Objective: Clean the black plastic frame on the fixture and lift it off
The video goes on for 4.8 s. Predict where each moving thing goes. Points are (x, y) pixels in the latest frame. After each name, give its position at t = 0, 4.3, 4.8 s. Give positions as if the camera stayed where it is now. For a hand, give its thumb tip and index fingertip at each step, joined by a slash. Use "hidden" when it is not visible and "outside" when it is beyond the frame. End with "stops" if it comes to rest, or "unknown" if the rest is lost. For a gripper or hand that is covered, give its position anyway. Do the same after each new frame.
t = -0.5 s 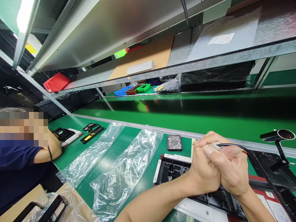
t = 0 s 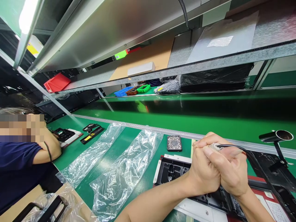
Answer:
left hand: (230, 153)/(233, 165) (175, 169)/(177, 166) (175, 169)/(177, 166)

